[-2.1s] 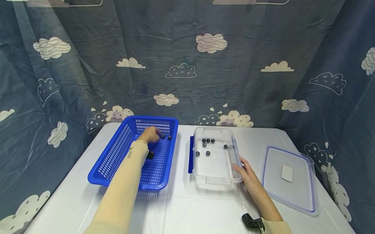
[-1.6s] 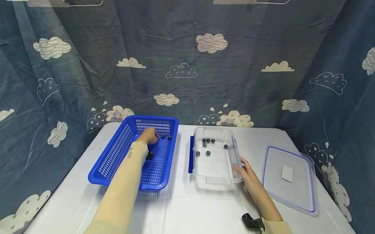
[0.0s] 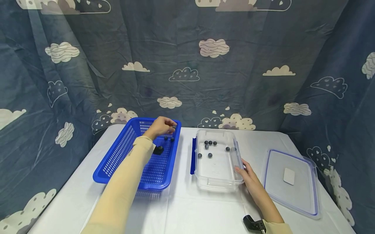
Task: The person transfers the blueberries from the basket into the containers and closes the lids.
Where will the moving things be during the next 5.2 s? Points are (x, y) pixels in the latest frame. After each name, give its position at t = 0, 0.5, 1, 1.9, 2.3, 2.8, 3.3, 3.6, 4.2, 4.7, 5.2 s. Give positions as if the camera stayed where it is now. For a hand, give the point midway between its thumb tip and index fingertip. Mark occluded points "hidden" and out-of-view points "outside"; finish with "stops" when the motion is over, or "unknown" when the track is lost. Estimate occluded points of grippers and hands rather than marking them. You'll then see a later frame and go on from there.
blueberry: (175, 127) (186, 127) (200, 129) (213, 145) stops
left hand: (181, 128) (193, 127) (206, 131) (214, 137) (204, 130) (189, 125) (176, 128) (174, 134) (174, 139) (172, 141) (169, 141)

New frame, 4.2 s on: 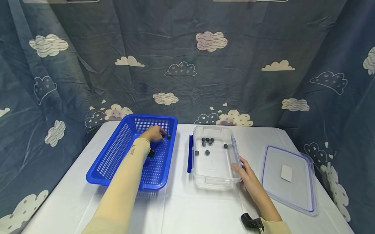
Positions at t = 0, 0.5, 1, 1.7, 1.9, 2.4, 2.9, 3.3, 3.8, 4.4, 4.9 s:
blueberry: (162, 136) (162, 136) (160, 135) (164, 129) (167, 125) (177, 122) (192, 122) (203, 127) (214, 141) (228, 158) (228, 158)
left hand: (170, 137) (169, 139) (165, 139) (170, 130) (174, 127) (184, 123) (199, 123) (209, 127) (213, 131) (206, 127) (196, 122)

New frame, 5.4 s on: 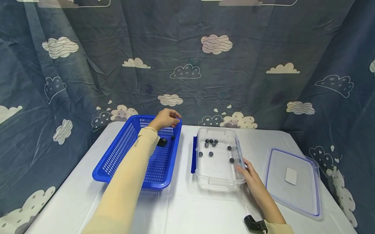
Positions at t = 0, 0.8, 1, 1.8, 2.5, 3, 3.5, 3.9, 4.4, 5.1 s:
blueberry: (173, 137) (173, 137) (173, 137) (172, 139) (172, 138) (172, 136) (173, 131) (177, 126) (187, 122) (205, 127)
left hand: (186, 120) (180, 133) (180, 135) (179, 139) (177, 140) (176, 137) (178, 132) (182, 125) (193, 122) (210, 127)

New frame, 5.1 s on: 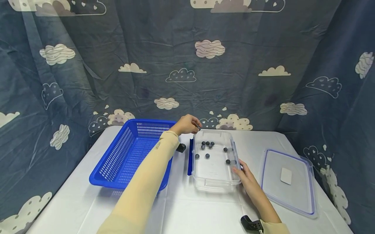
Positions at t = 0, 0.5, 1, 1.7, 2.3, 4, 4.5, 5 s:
blueberry: (200, 129) (208, 136) (198, 169) stops
left hand: (205, 129) (213, 137) (214, 138) (213, 135) (222, 130) unknown
right hand: (240, 163) (239, 163) (239, 163) (240, 163) (244, 161) (318, 179) (318, 183) (320, 183)

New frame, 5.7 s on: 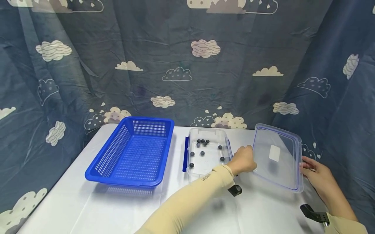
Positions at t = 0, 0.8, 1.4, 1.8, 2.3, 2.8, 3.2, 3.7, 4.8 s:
clear plastic lid with blue seal: (277, 157) (245, 134) (228, 127) (225, 124) (224, 121) (225, 111) (224, 109) (220, 115) (213, 134)
left hand: (256, 158) (224, 134) (208, 129) (206, 126) (204, 117) (202, 115) (201, 114) (199, 115) (198, 131)
right hand: (305, 160) (272, 135) (254, 125) (252, 122) (249, 119) (248, 116) (247, 115) (245, 116) (238, 127)

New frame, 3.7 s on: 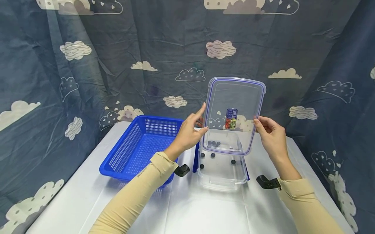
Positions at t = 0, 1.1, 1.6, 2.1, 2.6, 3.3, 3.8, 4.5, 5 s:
clear plastic lid with blue seal: (233, 116) (226, 136) (222, 147) (222, 150) (222, 153) stops
left hand: (211, 116) (210, 132) (208, 144) (208, 147) (208, 149) (207, 148) (207, 150) (207, 154) (209, 154)
right hand: (260, 118) (252, 129) (245, 141) (245, 144) (245, 148) (246, 149) (248, 153) stops

